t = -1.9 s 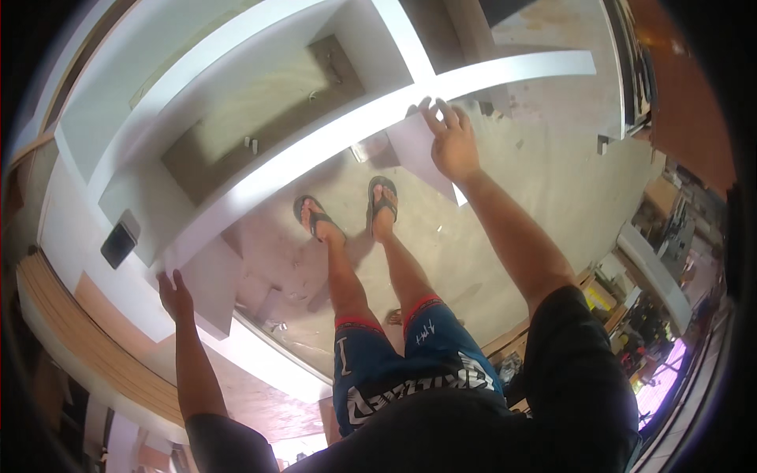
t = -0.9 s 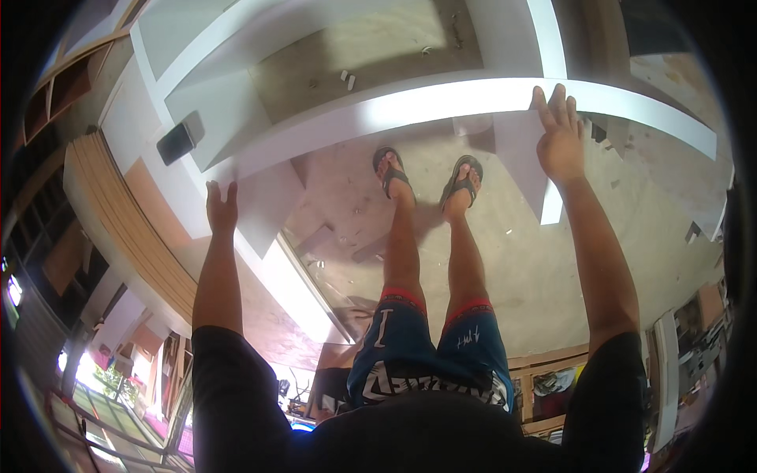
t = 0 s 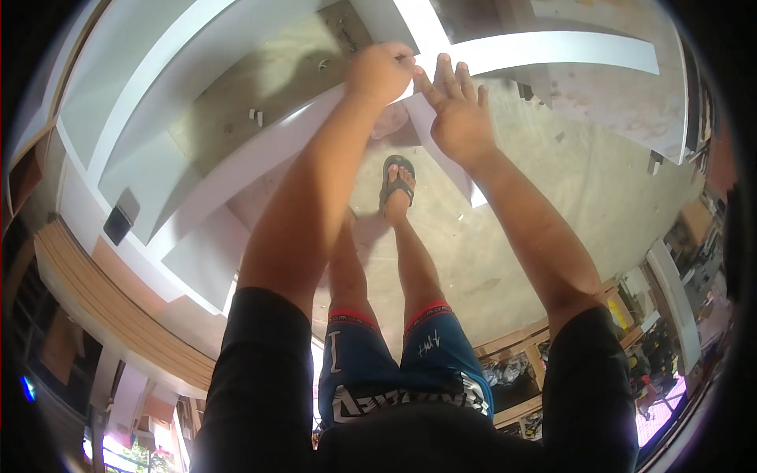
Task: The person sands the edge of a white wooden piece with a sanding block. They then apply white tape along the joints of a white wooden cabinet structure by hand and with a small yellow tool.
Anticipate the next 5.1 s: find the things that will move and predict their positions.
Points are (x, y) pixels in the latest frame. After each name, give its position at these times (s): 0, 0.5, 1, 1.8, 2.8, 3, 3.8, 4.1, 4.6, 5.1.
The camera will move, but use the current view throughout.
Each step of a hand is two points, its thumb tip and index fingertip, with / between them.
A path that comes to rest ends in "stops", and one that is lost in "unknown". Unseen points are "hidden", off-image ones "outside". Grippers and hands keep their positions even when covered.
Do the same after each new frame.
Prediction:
long laminate edging strip, white with grey back: (302, 128) (284, 133) (268, 137) (276, 117) (275, 117) (274, 117) (274, 118) (274, 119) (273, 122) (288, 126)
small yellow pencil: hidden hidden hidden (415, 98) (418, 87) (418, 87) (418, 90) (417, 87) (405, 153) (437, 229)
right hand: (444, 110)/(418, 71) (443, 113)/(416, 71) (419, 155)/(409, 158) (411, 109)/(401, 103) (421, 94)/(412, 92) (424, 88)/(417, 90) (422, 97)/(412, 95) (421, 89)/(412, 90) (411, 160)/(402, 156) (444, 230)/(437, 229)

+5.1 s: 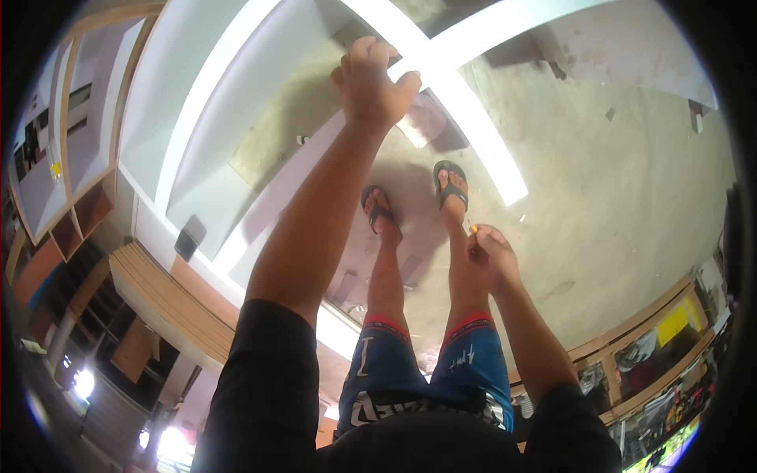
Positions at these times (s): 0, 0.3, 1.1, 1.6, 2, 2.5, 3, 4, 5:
long laminate edging strip, white with grey back: (317, 148) (314, 148) (314, 148) (314, 148) (314, 148) (314, 148) (314, 148) (361, 130) (348, 133)
small yellow pencil: (474, 231) (504, 240) hidden hidden (522, 303) (620, 264) (648, 184) (484, 19) (413, 57)
left hand: (414, 76)/(394, 52) (363, 190)/(334, 174) (342, 417)/(350, 408) (331, 425)/(306, 410) (348, 424)/(332, 399) (401, 354)/(396, 336) (445, 164)/(438, 161) (434, 77)/(440, 88) (435, 71)/(442, 85)
right hand: (482, 231)/(475, 230) (511, 244)/(503, 245) (289, 295)/(314, 288) (345, 287)/(365, 287) (531, 320)/(535, 304) (628, 276)/(626, 270) (658, 201)/(655, 189) (496, 17)/(491, 18) (404, 47)/(409, 53)

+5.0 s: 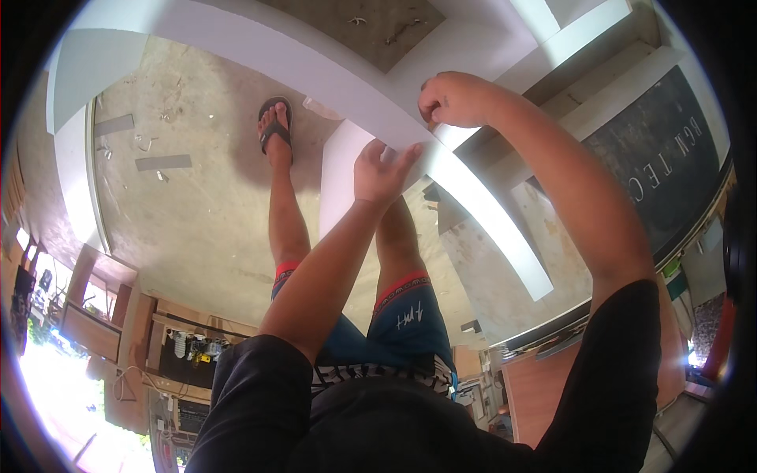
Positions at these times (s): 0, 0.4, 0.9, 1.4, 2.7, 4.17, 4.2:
long laminate edging strip, white with grey back: (325, 73) (326, 70) (327, 73) (327, 72) (315, 79) outside outside
small yellow pencil: (431, 125) (430, 128) (432, 129) (433, 130) (463, 169) hidden hidden
left hand: (420, 149)/(402, 146) (418, 149)/(402, 144) (417, 150)/(401, 146) (417, 150)/(401, 145) (400, 152)/(373, 131) outside outside
right hand: (441, 118)/(434, 120) (439, 124)/(433, 126) (443, 121)/(436, 127) (441, 124)/(435, 126) (460, 176)/(465, 173) unknown

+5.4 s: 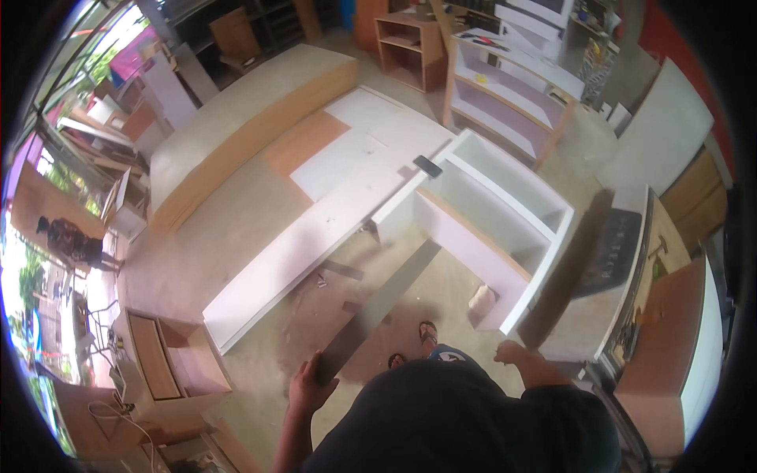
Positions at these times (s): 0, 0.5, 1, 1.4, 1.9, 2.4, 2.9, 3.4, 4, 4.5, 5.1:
long laminate edging strip, white with grey back: (376, 310) (302, 294) (261, 272) (241, 254) (232, 215) (228, 178) (269, 174) (301, 173) (289, 171) stops
left hand: (339, 381)/(322, 351) (307, 366)/(279, 345) (272, 339)/(248, 330) (242, 297)/(226, 287) (234, 226)/(224, 214) (224, 185)/(214, 170) (214, 250)/(223, 256) (244, 260)/(251, 269) (237, 250)/(243, 263) (236, 249)/(240, 259) (247, 273)/(255, 277)
right hand: (500, 358)/(505, 358) (470, 281)/(470, 280) (401, 265)/(403, 266) (369, 232)/(380, 233) (270, 186)/(273, 187) (237, 166)/(241, 170) (297, 160)/(300, 161) (318, 169)/(321, 169) (311, 164)/(313, 166) (306, 159)/(308, 160) (316, 163)/(319, 164)

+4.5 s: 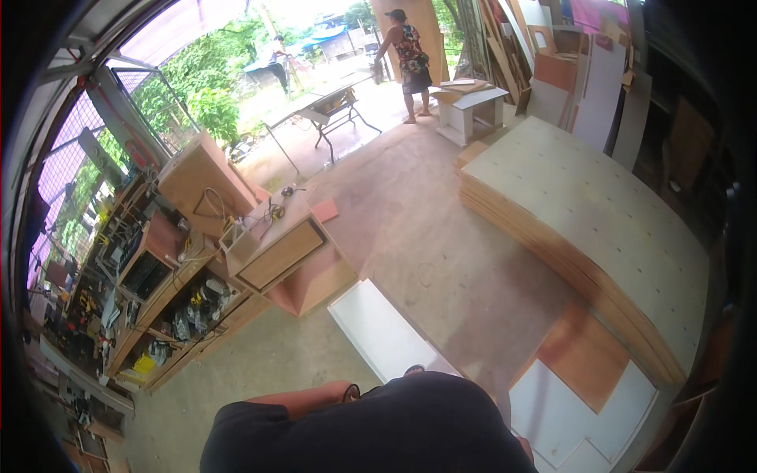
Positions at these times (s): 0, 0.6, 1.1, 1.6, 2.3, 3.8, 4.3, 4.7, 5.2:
long laminate edging strip, white with grey back: (507, 403) (506, 401) (510, 385) (503, 397) (465, 469) (579, 461) (663, 438) hidden hidden
left hand: (358, 401)/(354, 400) (361, 387)/(359, 395) (385, 381)/(379, 387) (364, 382)/(359, 387) (389, 358)/(382, 358) (619, 350)/(619, 349) unknown
right hand: (506, 443)/(506, 443) (507, 444)/(507, 447) (514, 440)/(515, 444) (496, 444)/(498, 444) outside (605, 467)/(602, 467) unknown

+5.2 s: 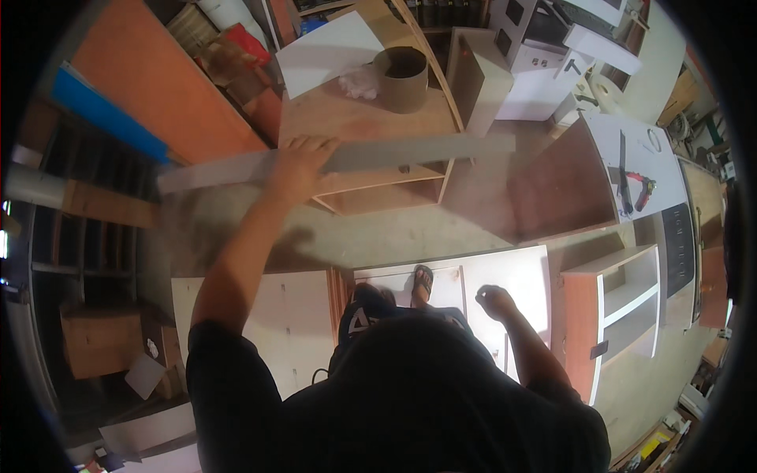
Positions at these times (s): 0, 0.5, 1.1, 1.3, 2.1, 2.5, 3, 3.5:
long laminate edging strip, white with grey back: (343, 157) (356, 138) (385, 139) (402, 137) (398, 132) (386, 134) stops
left hand: (332, 175)/(339, 138) (312, 149)/(318, 126) (319, 156)/(323, 134) (328, 156)/(332, 134) (332, 158)/(323, 128) (339, 244)/(329, 220) (347, 248)/(334, 234) (363, 242)/(350, 229)
right hand: (478, 296)/(481, 293) (490, 350)/(492, 356) (471, 334)/(473, 333) (465, 333)/(466, 328) (570, 253)/(570, 255) (617, 203)/(618, 208) (618, 200)/(615, 203) (629, 202)/(625, 202)

